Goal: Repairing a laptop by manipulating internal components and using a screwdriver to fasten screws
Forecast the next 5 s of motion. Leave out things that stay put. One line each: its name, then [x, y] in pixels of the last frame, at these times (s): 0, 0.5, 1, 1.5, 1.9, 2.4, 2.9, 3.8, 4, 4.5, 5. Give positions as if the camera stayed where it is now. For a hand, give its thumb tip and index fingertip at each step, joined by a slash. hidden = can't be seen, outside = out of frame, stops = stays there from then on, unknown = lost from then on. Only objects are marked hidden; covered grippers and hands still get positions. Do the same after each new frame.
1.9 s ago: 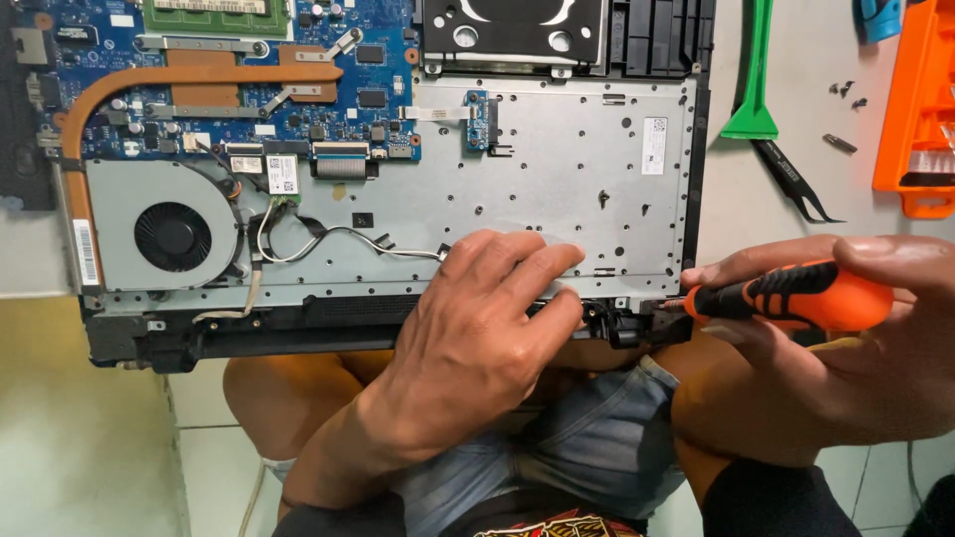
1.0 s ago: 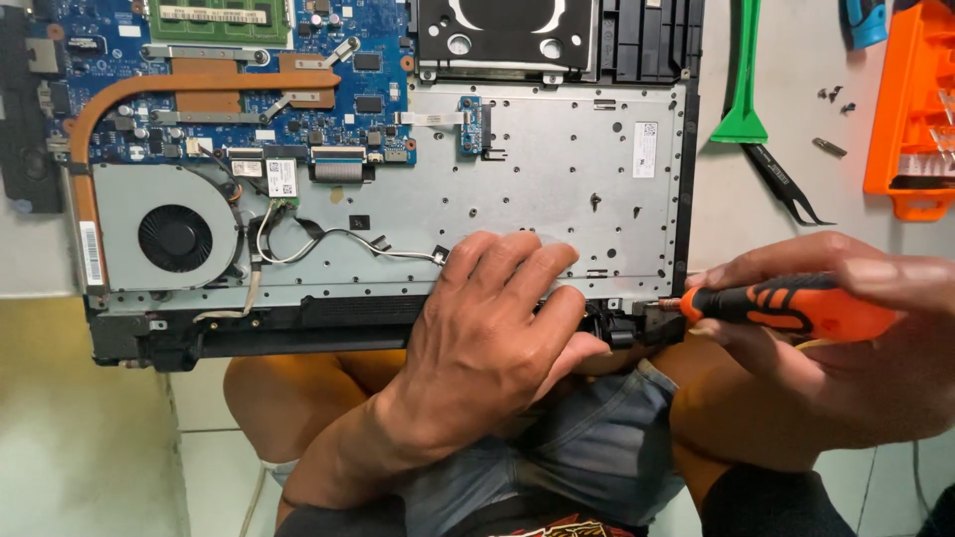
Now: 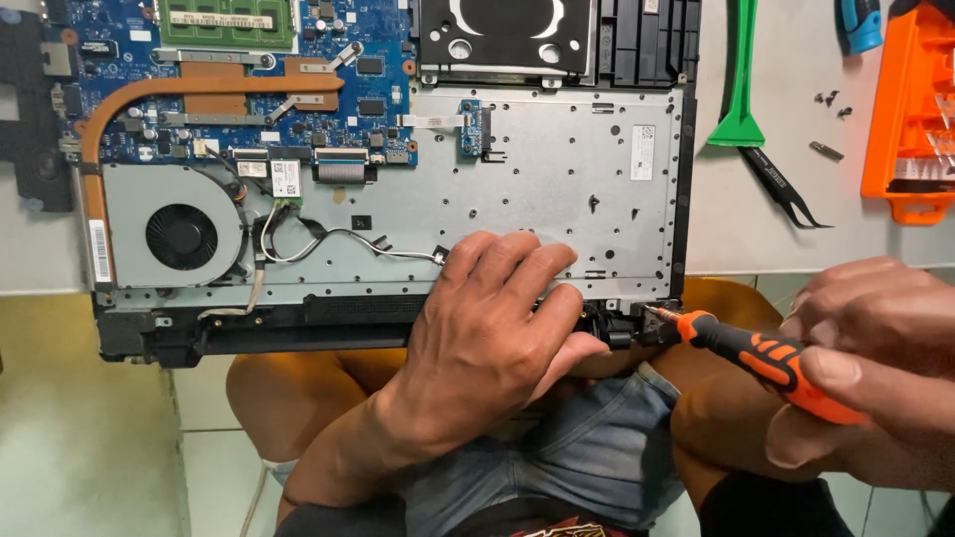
orange and black screwdriver: [758, 358] [749, 373] [746, 370] [760, 350] [765, 344] [766, 345] [766, 346] [816, 278] [817, 285] [812, 281] [788, 275]
silver screwdriver bit: [652, 309] [650, 309] [649, 309] [650, 308] [649, 307] [649, 307] [649, 308] [651, 305] [651, 310] [644, 326] [638, 340]
left hand: [608, 341]/[553, 313] [607, 340]/[552, 313] [605, 341]/[553, 311] [607, 342]/[551, 310] [606, 340]/[551, 313] [604, 341]/[552, 312] [607, 341]/[552, 311] [607, 343]/[552, 312] [607, 344]/[554, 309] [623, 348]/[583, 306] [636, 352]/[592, 329]
right hand: [776, 451]/[816, 365] [762, 464]/[828, 426] [807, 443]/[791, 436] [764, 414]/[801, 389] [778, 407]/[809, 378] [789, 415]/[814, 379] [784, 408]/[810, 381] [806, 298]/[889, 232] [812, 307]/[903, 234] [813, 297]/[895, 233] [793, 290]/[870, 215]

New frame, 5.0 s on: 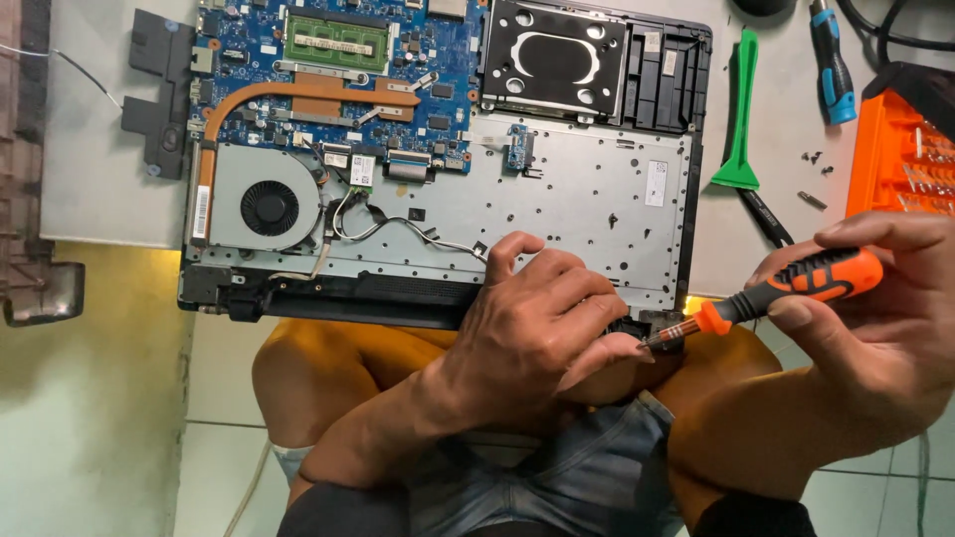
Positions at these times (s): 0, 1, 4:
orange and black screwdriver: [776, 291] [673, 388] hidden
silver screwdriver bit: [645, 343] [573, 361] hidden
left hand: [645, 341]/[608, 320] [627, 412]/[636, 327] unknown
right hand: [780, 302]/[844, 244] [696, 406]/[713, 381] [767, 275]/[749, 316]

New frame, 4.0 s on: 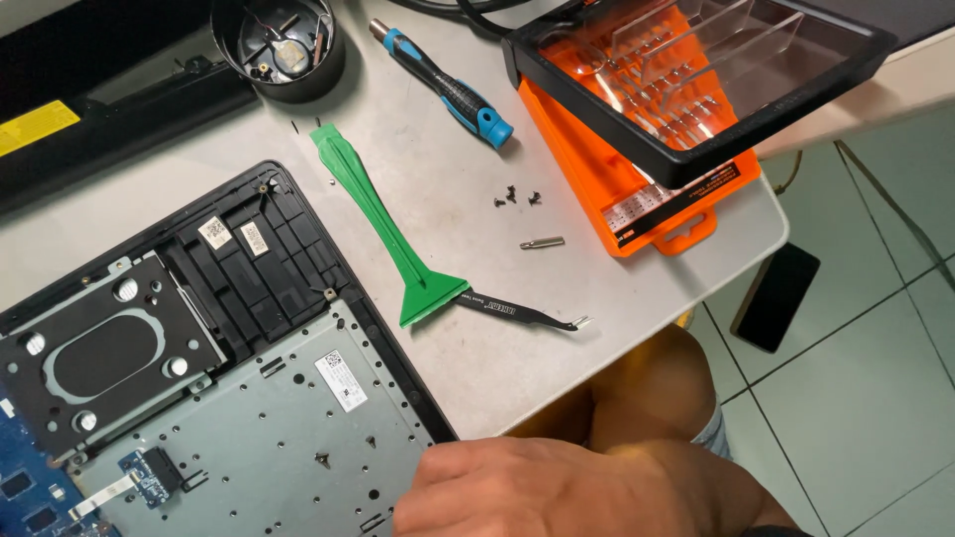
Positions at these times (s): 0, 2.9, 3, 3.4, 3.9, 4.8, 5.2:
right hand: outside outside outside outside outside outside [522, 502]/[520, 482]

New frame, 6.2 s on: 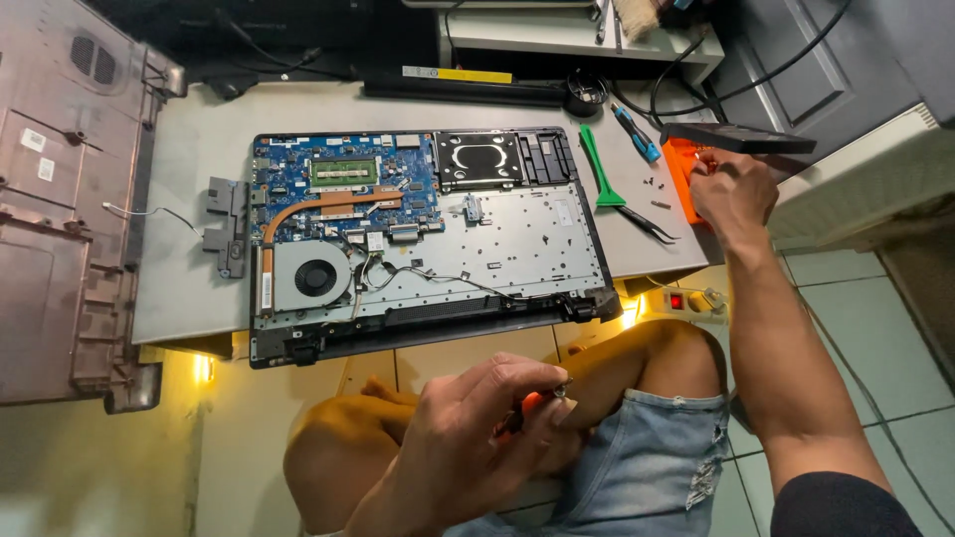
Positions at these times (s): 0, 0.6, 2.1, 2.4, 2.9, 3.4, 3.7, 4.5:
orange and black screwdriver: [528, 407] [544, 411] [543, 393] [545, 396] [544, 396] [547, 400] [549, 405] [535, 405]
silver screwdriver bit: [698, 158] hidden [739, 244] [741, 244] [747, 252] hidden hidden hidden
left hand: [564, 408]/[557, 382] [579, 413]/[576, 391] [561, 393]/[563, 380] [563, 397]/[564, 384] [572, 398]/[572, 382] [574, 401]/[575, 385] [580, 408]/[578, 388] [569, 406]/[563, 388]
right hand: [707, 166]/[697, 163] [696, 163]/[702, 153] [756, 236]/[739, 231] [762, 241]/[741, 236] [775, 249]/[751, 245] [768, 249]/[754, 240] [741, 196]/[743, 192] [713, 166]/[715, 174]

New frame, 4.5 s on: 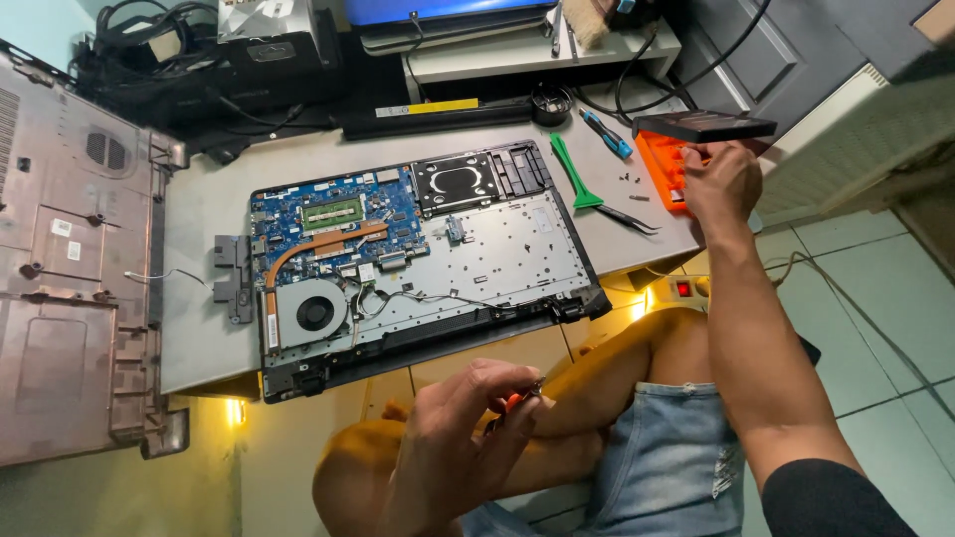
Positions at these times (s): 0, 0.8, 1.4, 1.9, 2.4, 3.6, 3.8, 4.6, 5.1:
orange and black screwdriver: [510, 404] [510, 402] [508, 401] [516, 410] [514, 403] hidden hidden [557, 318] hidden
left hand: [543, 401]/[534, 385] [539, 400]/[533, 384] [540, 398]/[534, 382] [548, 406]/[542, 390] [543, 401]/[537, 385] [590, 335]/[594, 334] [592, 335]/[602, 335] [575, 316]/[573, 299] [582, 322]/[586, 303]
right hand: [688, 152]/[692, 160] [680, 152]/[676, 151] [682, 170]/[674, 145] [690, 182]/[675, 156] [688, 174]/[675, 152] [600, 330]/[596, 325] [604, 326]/[599, 322] [596, 286]/[590, 291] [589, 305]/[598, 310]

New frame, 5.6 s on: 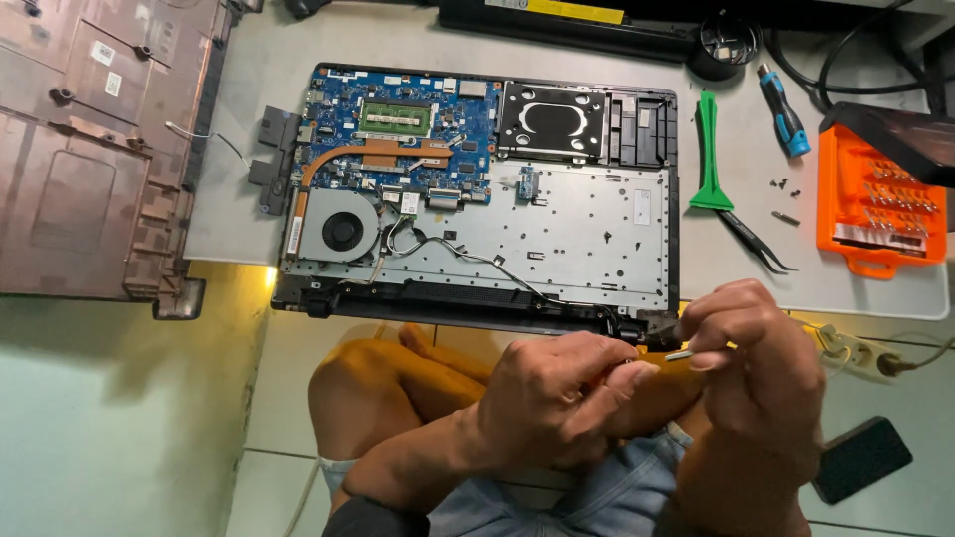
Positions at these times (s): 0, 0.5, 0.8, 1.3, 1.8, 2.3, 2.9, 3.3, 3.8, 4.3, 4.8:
silver screwdriver bit: [679, 355] [679, 364] [653, 360] [653, 358] [654, 356] [648, 356] [652, 355] [659, 362] [655, 357] [678, 368] [669, 377]
left hand: [638, 375]/[639, 360] [629, 380]/[661, 329] [632, 363]/[656, 326] [634, 361]/[658, 325] [634, 361]/[657, 325] [630, 360]/[653, 325] [636, 375]/[659, 348] [636, 380]/[650, 353] [639, 366]/[649, 351] [636, 376]/[641, 362] [640, 392]/[649, 371]
right hand: [704, 346]/[704, 357] [680, 356]/[712, 348] [671, 373]/[681, 351] [660, 371]/[656, 358] [672, 365]/[667, 354] [664, 360]/[659, 356] [675, 351]/[663, 338] [673, 364]/[666, 349] [662, 369]/[666, 349] [701, 353]/[704, 363] [693, 365]/[681, 368]

